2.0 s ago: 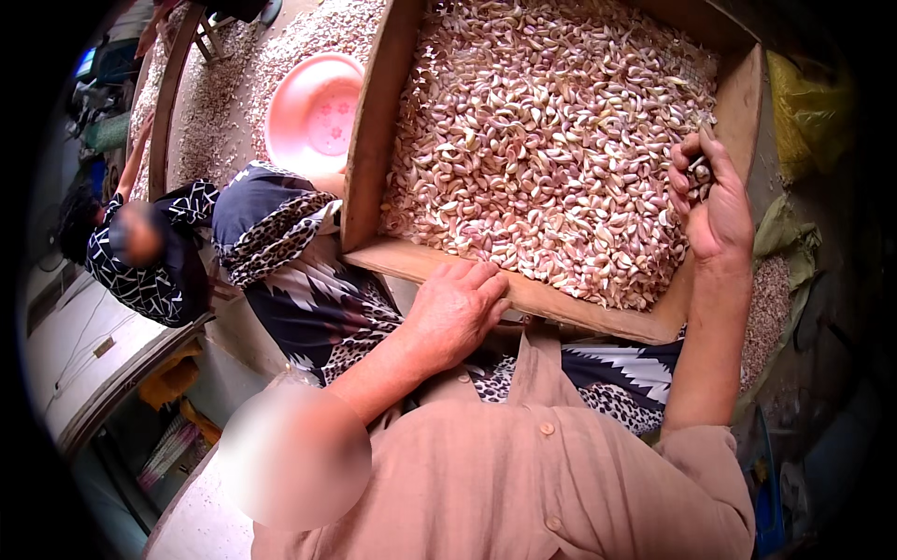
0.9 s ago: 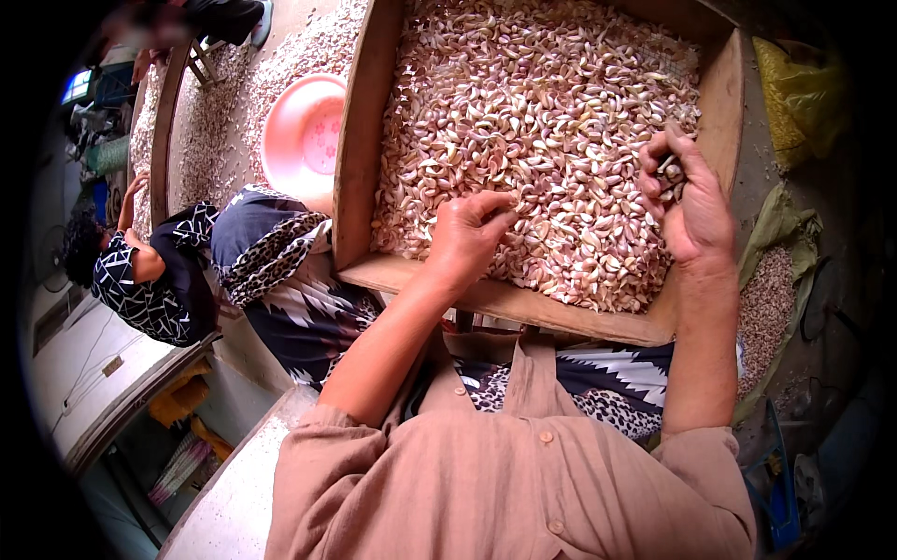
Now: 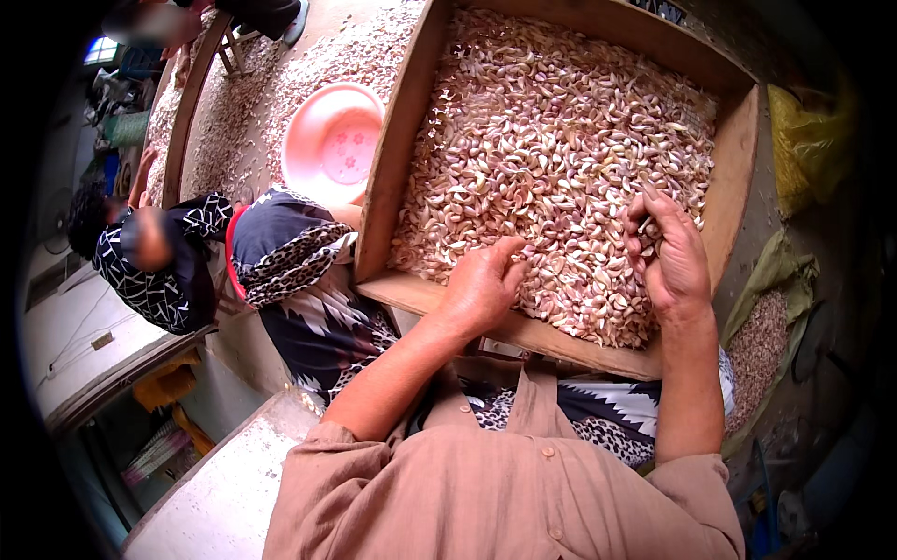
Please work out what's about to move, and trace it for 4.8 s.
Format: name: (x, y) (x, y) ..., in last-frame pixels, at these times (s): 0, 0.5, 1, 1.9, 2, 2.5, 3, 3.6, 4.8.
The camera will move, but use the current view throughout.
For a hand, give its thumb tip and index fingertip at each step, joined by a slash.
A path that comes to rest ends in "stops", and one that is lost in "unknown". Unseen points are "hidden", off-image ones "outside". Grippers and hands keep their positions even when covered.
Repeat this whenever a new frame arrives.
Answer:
handful of garlic scraps: (649, 237) (651, 233) (653, 232) (657, 230) (656, 231) (654, 230) (662, 227) (663, 227) (693, 222)
pile of garlic cloves: (558, 171) (557, 166) (556, 174) (545, 191) (545, 191) (545, 191) (545, 191) (545, 191) (567, 174)
left hand: (522, 265)/(517, 247) (482, 193)/(475, 160) (509, 311)/(509, 280) (512, 336)/(507, 325) (513, 336)/(507, 324) (534, 339)/(509, 323) (438, 277)/(435, 249) (468, 329)/(460, 301) (508, 123)/(485, 85)
right hand: (652, 190)/(641, 208) (657, 188)/(643, 206) (658, 186)/(644, 203) (662, 187)/(648, 201) (661, 186)/(647, 201) (658, 186)/(646, 201) (667, 185)/(653, 198) (667, 187)/(654, 198) (702, 179)/(689, 192)

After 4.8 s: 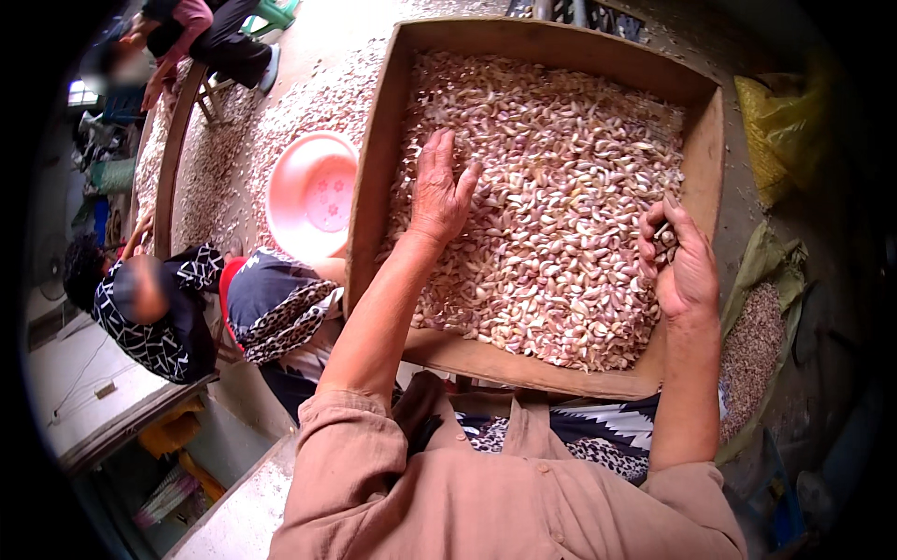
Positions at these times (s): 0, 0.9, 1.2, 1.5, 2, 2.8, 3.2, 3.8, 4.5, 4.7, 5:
handful of garlic scraps: (664, 244) (671, 241) (665, 240) (666, 243) (662, 239) (619, 252) (599, 257) (626, 249) (640, 241) (648, 239) (658, 237)
left hand: (479, 166)/(454, 130) (519, 306)/(514, 296) (523, 174)/(522, 169) (528, 174)/(527, 165) (517, 169)/(515, 168) (584, 265)/(585, 258) (541, 201)/(539, 197) (521, 106)/(494, 77) (614, 197)/(609, 176) (561, 242)/(568, 224) (471, 287)/(490, 254)
right hand: (670, 200)/(657, 215) (678, 198)/(665, 215) (673, 199)/(660, 213) (674, 200)/(660, 214) (669, 196)/(655, 214) (595, 225)/(573, 246) (606, 218)/(591, 235) (635, 209)/(617, 226) (651, 205)/(635, 216) (659, 201)/(644, 214) (671, 199)/(655, 212)

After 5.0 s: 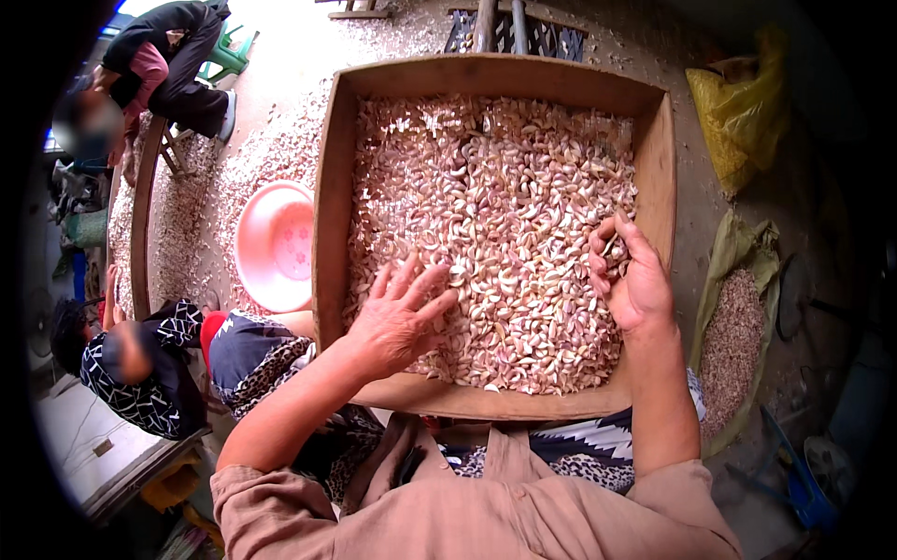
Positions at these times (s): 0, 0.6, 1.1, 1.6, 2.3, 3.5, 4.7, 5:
handful of garlic scraps: (615, 256) (586, 264) hidden hidden hidden hidden hidden hidden
pile of garlic cloves: (493, 241) (496, 237) (496, 237) (496, 237) (496, 237) (496, 237) (515, 234) (492, 233)
left hand: (436, 329)/(451, 294) (435, 304)/(447, 279) (435, 310)/(436, 292) (446, 304)/(446, 288) (453, 314)/(451, 291) (483, 275)/(480, 279) (461, 305)/(465, 286) (456, 306)/(459, 287)
right hand: (625, 216)/(610, 232) (596, 232)/(573, 241) (589, 189)/(578, 199) (523, 193)/(522, 190) (506, 206)/(505, 194) (490, 288)/(490, 277) (525, 126)/(560, 113) (396, 147)/(402, 118)

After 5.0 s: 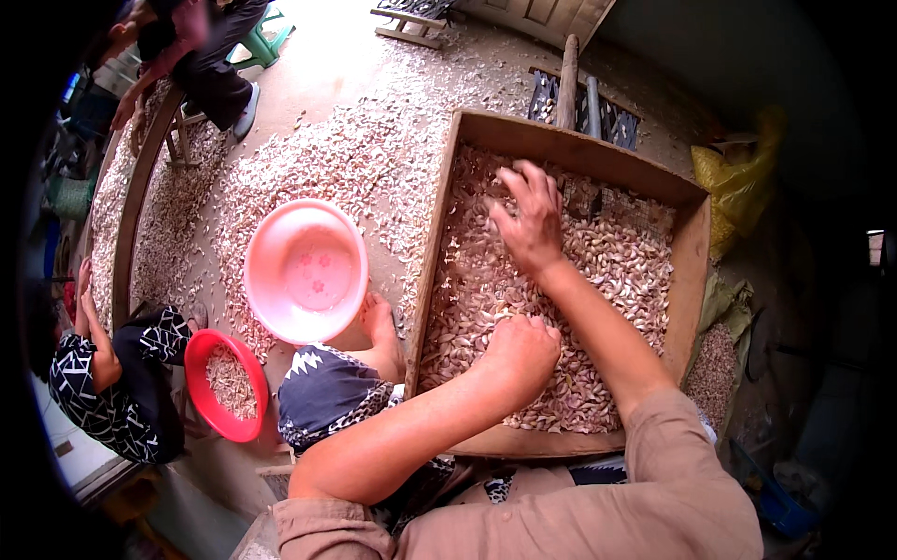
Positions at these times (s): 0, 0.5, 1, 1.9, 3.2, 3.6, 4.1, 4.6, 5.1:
left hand: (536, 357)/(536, 340) (533, 356)/(535, 340) (534, 357)/(533, 343) (526, 372)/(528, 356) (543, 370)/(540, 364) (568, 321)/(578, 341) (579, 369)/(575, 392) (581, 397)/(564, 417) (584, 399)/(566, 417)
right hand: (489, 200)/(500, 173) (479, 191)/(477, 178) (474, 266)/(469, 234) (640, 265)/(660, 251) (542, 269)/(542, 261) (583, 337)/(585, 330) (659, 292)/(663, 284) (657, 265)/(657, 258) (633, 254)/(637, 241)

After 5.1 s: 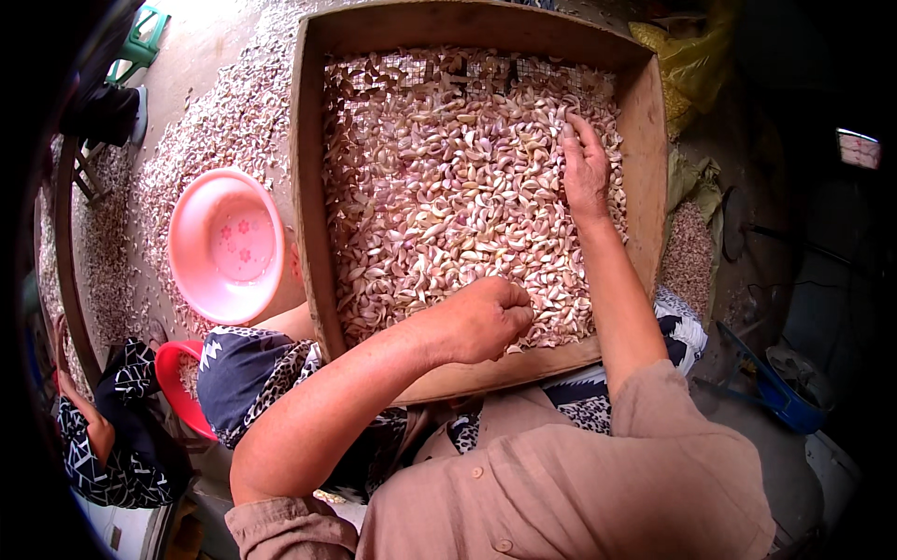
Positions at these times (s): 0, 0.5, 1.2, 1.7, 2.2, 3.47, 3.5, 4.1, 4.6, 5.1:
left hand: (534, 314)/(518, 338) (523, 314)/(512, 332) (489, 240)/(510, 268) (506, 253)/(511, 277) (506, 250)/(512, 272) (498, 235)/(508, 257) (497, 235)/(507, 257) (522, 267)/(525, 293) (525, 291)/(524, 314) (535, 282)/(526, 308)
right hand: (566, 129)/(570, 115) (513, 208)/(510, 198) (523, 263)/(524, 246) (552, 173)/(554, 161) (532, 173)/(533, 163) (565, 155)/(568, 144) (568, 153)/(571, 141) (480, 113)/(506, 77) (485, 299)/(468, 261) (548, 214)/(545, 199)

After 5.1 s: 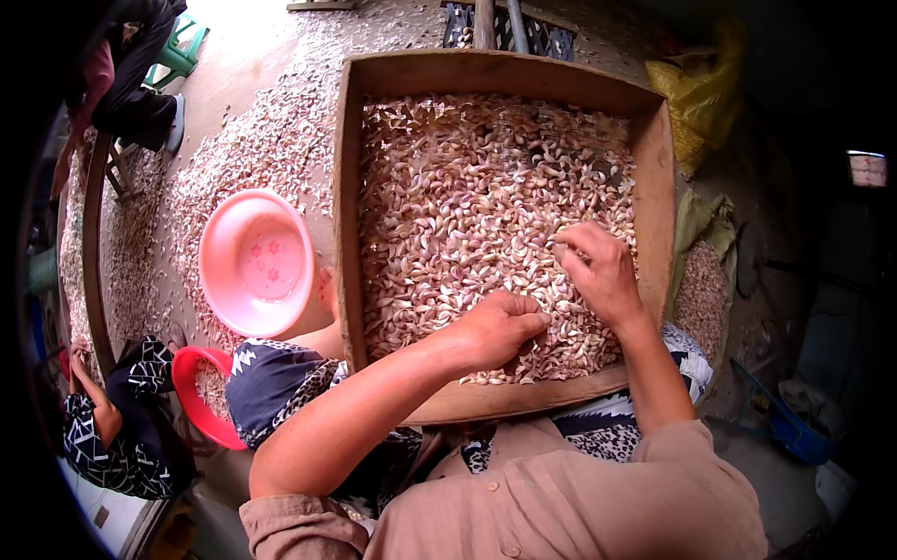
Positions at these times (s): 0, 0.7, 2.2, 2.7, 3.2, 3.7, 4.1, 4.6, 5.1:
left hand: (549, 317)/(540, 341) (554, 326)/(549, 344) (542, 366)/(533, 380) (540, 364)/(530, 376) (530, 375)/(521, 386) (523, 375)/(518, 384) (527, 385)/(524, 394) (538, 385)/(528, 396) (525, 376)/(519, 388)
right hand: (564, 255)/(561, 242) (462, 203)/(460, 198) (566, 234)/(576, 206) (520, 201)/(549, 166) (587, 228)/(595, 205) (604, 243)/(599, 230) (595, 239)/(584, 223) (426, 311)/(423, 258) (558, 349)/(556, 336)

